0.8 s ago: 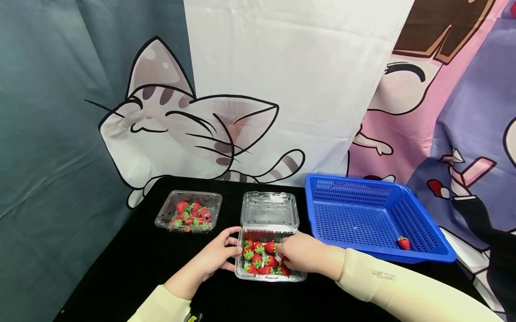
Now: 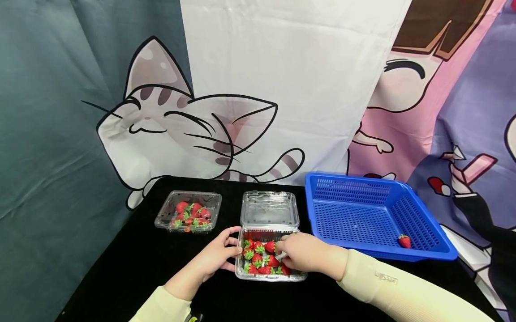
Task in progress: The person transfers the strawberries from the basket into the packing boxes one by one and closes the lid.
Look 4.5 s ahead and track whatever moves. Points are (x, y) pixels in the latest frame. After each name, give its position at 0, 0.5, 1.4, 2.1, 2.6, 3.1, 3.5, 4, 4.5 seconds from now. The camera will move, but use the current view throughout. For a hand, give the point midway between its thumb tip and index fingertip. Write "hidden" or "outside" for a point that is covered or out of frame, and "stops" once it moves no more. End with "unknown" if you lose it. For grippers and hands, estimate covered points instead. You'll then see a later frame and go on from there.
red strawberry: (405, 241) (405, 241) (405, 241) hidden hidden hidden (369, 198) (303, 230) (294, 239)
right hand: (282, 259) (290, 234) (373, 224) unknown

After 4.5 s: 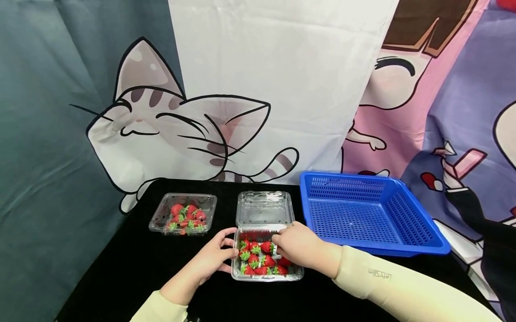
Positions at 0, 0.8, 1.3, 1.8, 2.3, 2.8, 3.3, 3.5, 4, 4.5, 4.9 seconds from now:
red strawberry: (290, 238) (278, 250) (274, 254) stops
clear plastic clamshell box: (267, 249) (267, 249) (261, 252) (259, 253) (259, 252) (259, 251) (259, 251) (259, 251) (258, 253) stops
left hand: (237, 241) (236, 241) (231, 244) (229, 236) (228, 228) (229, 225) (231, 227) (227, 223) (224, 219) (225, 221) (221, 224)
right hand: (279, 250) (278, 245) (274, 229) (282, 233) (284, 231) (281, 231) (278, 234) (282, 230) (286, 227) (284, 227) (292, 227)

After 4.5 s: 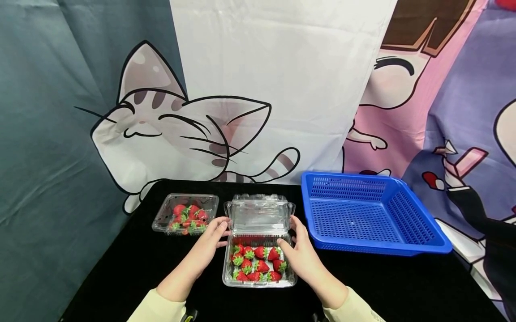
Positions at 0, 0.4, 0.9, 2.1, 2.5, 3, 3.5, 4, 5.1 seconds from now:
left hand: (226, 221) (223, 223) (226, 240) (227, 264) (230, 264) (231, 265) (231, 265) (230, 264) (232, 249)
right hand: (286, 227) (293, 227) (289, 239) (292, 270) (295, 274) (295, 276) (295, 276) (296, 273) (299, 263)

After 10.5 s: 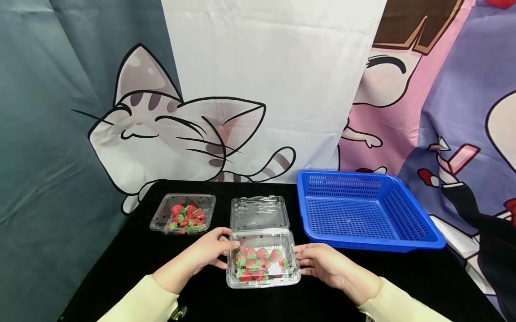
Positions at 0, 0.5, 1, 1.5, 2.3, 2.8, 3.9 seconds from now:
left hand: (235, 240) (246, 238) (255, 244) (258, 244) (256, 247) (256, 240) (235, 233)
right hand: (292, 256) (291, 256) (292, 256) (289, 269) stops

